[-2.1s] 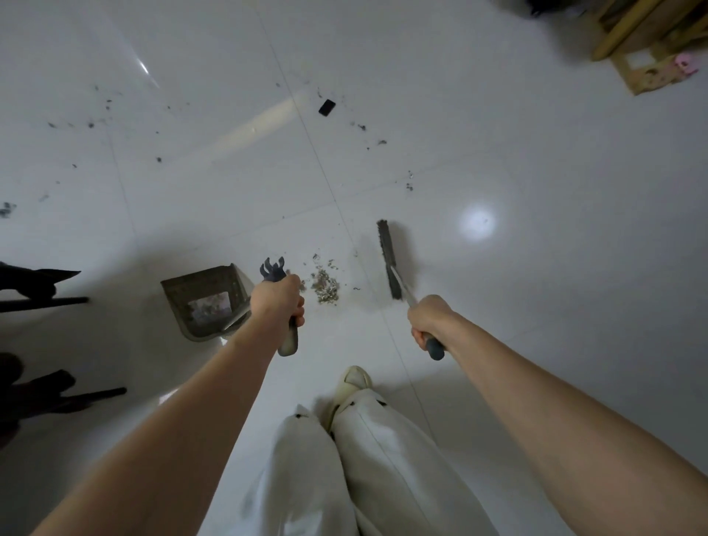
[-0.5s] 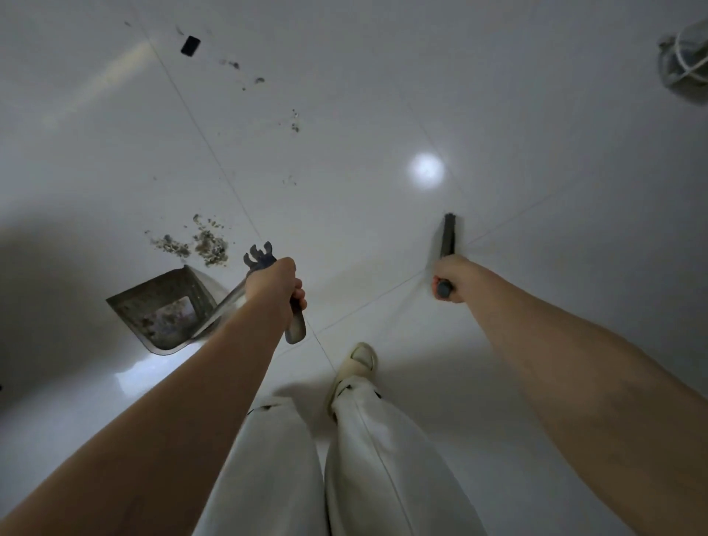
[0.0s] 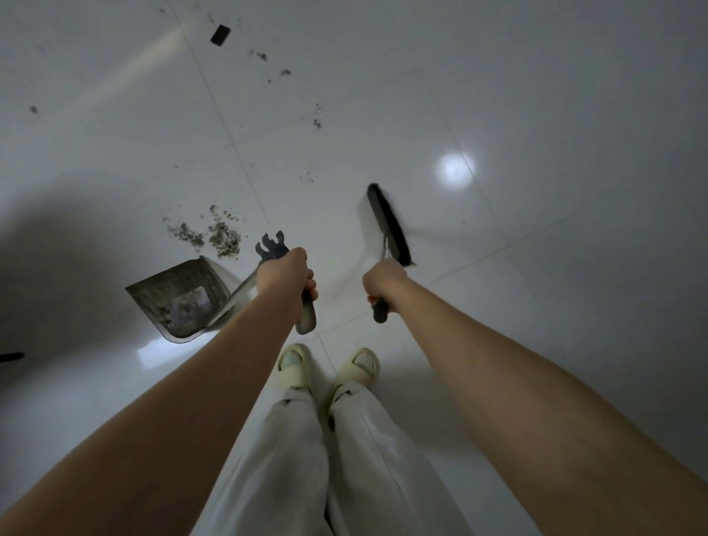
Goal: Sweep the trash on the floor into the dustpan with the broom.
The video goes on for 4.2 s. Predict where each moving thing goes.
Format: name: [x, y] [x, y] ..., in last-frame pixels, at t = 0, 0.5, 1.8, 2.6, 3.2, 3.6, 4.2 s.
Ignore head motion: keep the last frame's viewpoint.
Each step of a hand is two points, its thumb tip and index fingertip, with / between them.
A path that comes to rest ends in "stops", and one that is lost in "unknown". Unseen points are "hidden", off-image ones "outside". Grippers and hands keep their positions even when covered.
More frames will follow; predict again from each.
broom with dark bristles and metal handle: [388, 228] [355, 191] [142, 79] outside [113, 278] [141, 226] [56, 117]
long-handled gray dustpan: [179, 300] [81, 289] outside outside outside outside outside
left hand: [305, 266]/[305, 265] [213, 225]/[205, 226] [38, 135]/[26, 130] outside outside outside outside
right hand: [374, 284]/[372, 285] [367, 234]/[359, 231] [160, 117]/[141, 109] [68, 15]/[61, 15] [117, 175]/[130, 186] [133, 131]/[155, 150] [62, 3]/[91, 31]

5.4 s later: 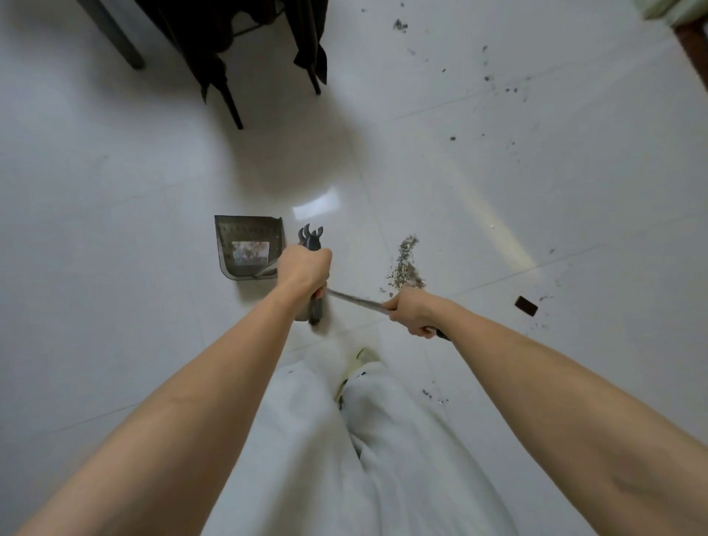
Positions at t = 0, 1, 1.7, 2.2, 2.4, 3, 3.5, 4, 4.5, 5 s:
broom with dark bristles and metal handle: [317, 301] [392, 276] [490, 508] [498, 427] [499, 383] [329, 401] [165, 424] [312, 353] [407, 260] [443, 273]
long-handled gray dustpan: [250, 246] [290, 271] [341, 331] [381, 338] [377, 337] [217, 352] [6, 400] [144, 367] [358, 297] [376, 250]
pile of dust and crumbs: [406, 269] [406, 269] [406, 269] [406, 269] [406, 269] [406, 269] [406, 269] [406, 269] [404, 269] [414, 286]
left hand: [321, 260]/[323, 265] [372, 310]/[369, 317] [416, 404]/[413, 408] [438, 401]/[439, 408] [420, 389]/[423, 400] [247, 390]/[246, 402] [91, 419]/[76, 442] [199, 384]/[195, 392] [347, 311]/[349, 318] [397, 275]/[402, 284]
right hand: [410, 312]/[394, 309] [458, 406]/[452, 413] outside [479, 461]/[471, 454] [499, 458]/[490, 450] [388, 468]/[392, 475] [238, 445]/[238, 442] [367, 407]/[364, 409] [453, 307]/[442, 304] [506, 339]/[487, 330]

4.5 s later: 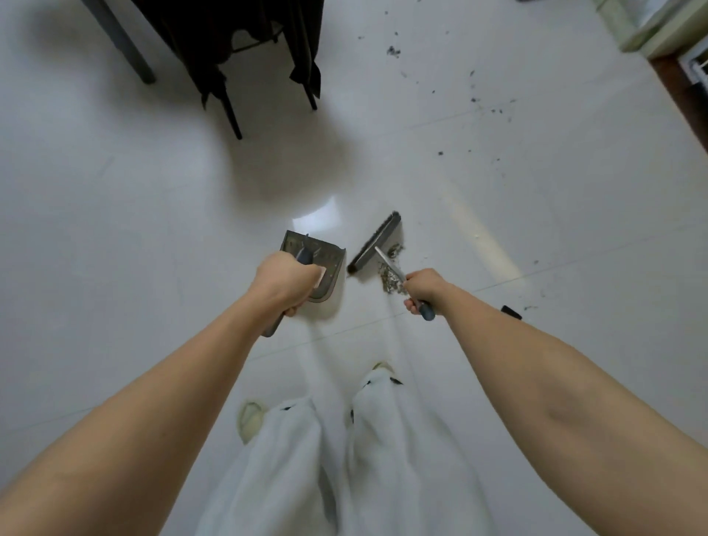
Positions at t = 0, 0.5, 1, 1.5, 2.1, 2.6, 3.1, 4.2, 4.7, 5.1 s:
broom with dark bristles and metal handle: [375, 244] [408, 256] [339, 151] [238, 132] [347, 151] [434, 236] [523, 281] [631, 293] [677, 346] [645, 314]
long-handled gray dustpan: [316, 263] [335, 220] [249, 156] [157, 112] [242, 92] [368, 178] [446, 229] [566, 215] [662, 256] [690, 230]
small black rectangular piece: [511, 313] [511, 313] [511, 313] [511, 313] [511, 313] [511, 313] [511, 313] [511, 313] [511, 313] [497, 300]
pile of dust and crumbs: [391, 274] [400, 290] [397, 293] [397, 293] [397, 293] [400, 289] stops
left hand: [306, 277]/[306, 282] [355, 246]/[359, 254] [283, 168]/[286, 173] [222, 121]/[223, 128] [298, 116]/[298, 121] [399, 193]/[403, 202] [443, 228]/[447, 232] [564, 220]/[565, 231] [648, 248]/[654, 255] [670, 232]/[678, 242]
right hand: [417, 289]/[409, 288] [465, 318]/[450, 312] [383, 211]/[376, 208] [289, 166]/[284, 176] [387, 201]/[378, 207] [476, 296]/[471, 300] [522, 353]/[512, 355] [597, 365]/[593, 365] [639, 385]/[642, 380] [670, 398]/[653, 393]

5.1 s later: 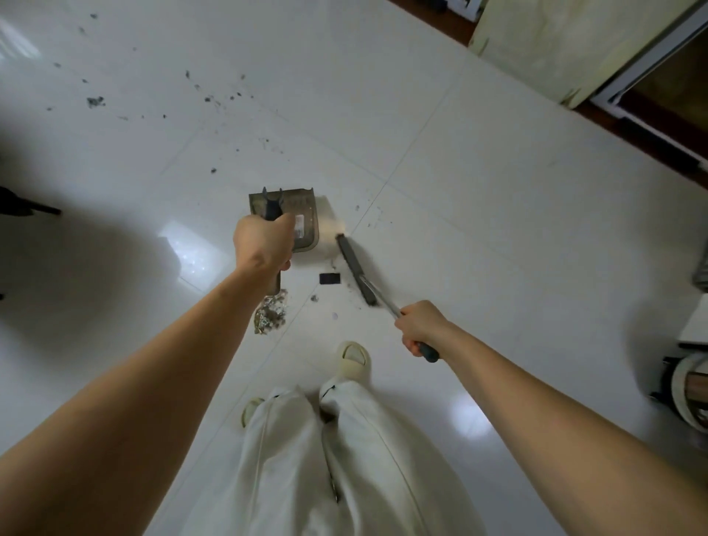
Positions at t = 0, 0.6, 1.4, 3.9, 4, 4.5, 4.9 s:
broom with dark bristles and metal handle: [358, 272] [380, 185] [344, 184] hidden [238, 210] [203, 194] [172, 141]
long-handled gray dustpan: [292, 216] [271, 192] [248, 186] [170, 228] [169, 249] [138, 260] [139, 190]
small black rectangular piece: [330, 279] [311, 283] stops
left hand: [283, 226]/[287, 235] [264, 194]/[270, 203] [225, 186]/[229, 193] [150, 237]/[157, 241] [149, 253]/[156, 257] [116, 271]/[123, 273] [130, 202]/[137, 199]
right hand: [409, 332]/[399, 335] [380, 240]/[384, 231] [364, 236]/[357, 237] unknown

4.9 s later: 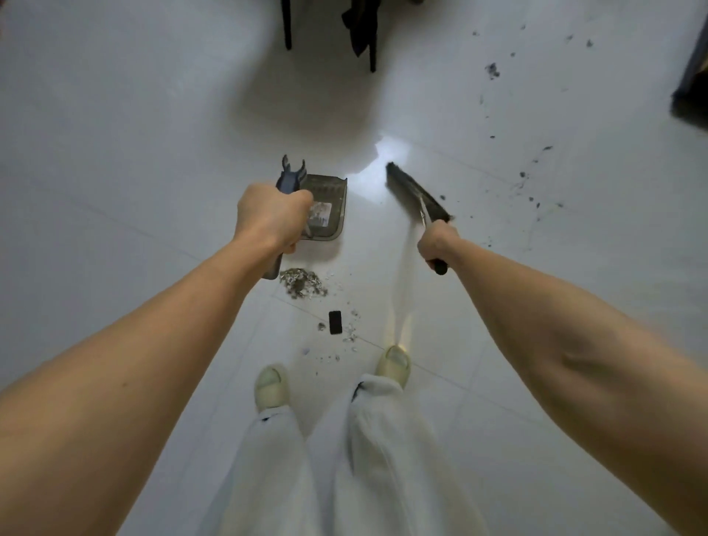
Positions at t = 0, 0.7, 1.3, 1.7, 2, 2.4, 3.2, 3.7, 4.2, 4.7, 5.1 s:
broom with dark bristles and metal handle: [419, 195] [354, 336] [334, 427] [267, 410] [279, 470] [266, 513] outside outside [227, 409] outside outside
long-handled gray dustpan: [317, 207] [256, 266] [129, 454] [86, 503] outside outside outside outside [123, 518] outside outside
small black rectangular piece: [335, 322] [335, 322] [335, 322] [322, 311] [315, 296] stops
pile of dust and crumbs: [301, 283] [300, 314] [204, 463] [283, 326] [298, 289] stops
left hand: [303, 199]/[302, 210] [237, 277]/[241, 288] [113, 455]/[111, 476] [77, 497]/[76, 514] outside outside outside outside [80, 514]/[85, 522] outside outside
right hand: [429, 252]/[427, 253] [437, 392]/[430, 397] [332, 466]/[325, 454] [305, 417]/[295, 419] [318, 468]/[308, 472] [266, 469]/[263, 477] outside [296, 511]/[292, 524] [309, 374]/[311, 384] [300, 468]/[296, 469] outside

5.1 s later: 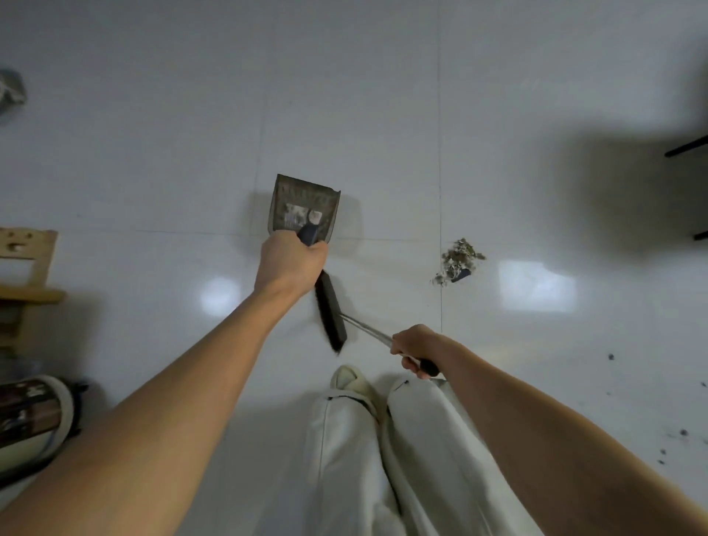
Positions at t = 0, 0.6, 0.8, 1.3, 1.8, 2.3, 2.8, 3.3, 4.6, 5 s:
broom with dark bristles and metal handle: [331, 313] [445, 291] [481, 271] [570, 190] [570, 256] [579, 254] [536, 272] [490, 288] [478, 231] [501, 220]
long-handled gray dustpan: [304, 210] [426, 249] [466, 256] [552, 273] [578, 283] [534, 310] [530, 293] [484, 321] [467, 297] [456, 240]
small black rectangular piece: [461, 275] [461, 275] [461, 275] [461, 275] [504, 278] [605, 290] [570, 283] [514, 331] [496, 307] [485, 242]
pile of dust and crumbs: [459, 260] [459, 260] [459, 260] [459, 260] [497, 270] [604, 278] [565, 270] [502, 317] [473, 303] [464, 241]
left hand: [313, 247]/[307, 259] [417, 260]/[408, 268] [457, 266]/[453, 274] [541, 262]/[542, 266] [562, 245]/[562, 245] [554, 244]/[548, 234] [530, 220]/[535, 213] [480, 260]/[474, 246] [413, 293]/[435, 299] [422, 306]/[436, 300]
right hand: [396, 352]/[400, 357] [510, 346]/[503, 351] [547, 330]/[538, 330] [616, 265]/[606, 265] [633, 303]/[637, 307] [635, 327]/[627, 332] [581, 352]/[580, 355] [586, 354]/[570, 340] [552, 346]/[541, 325] [544, 327]/[536, 307]

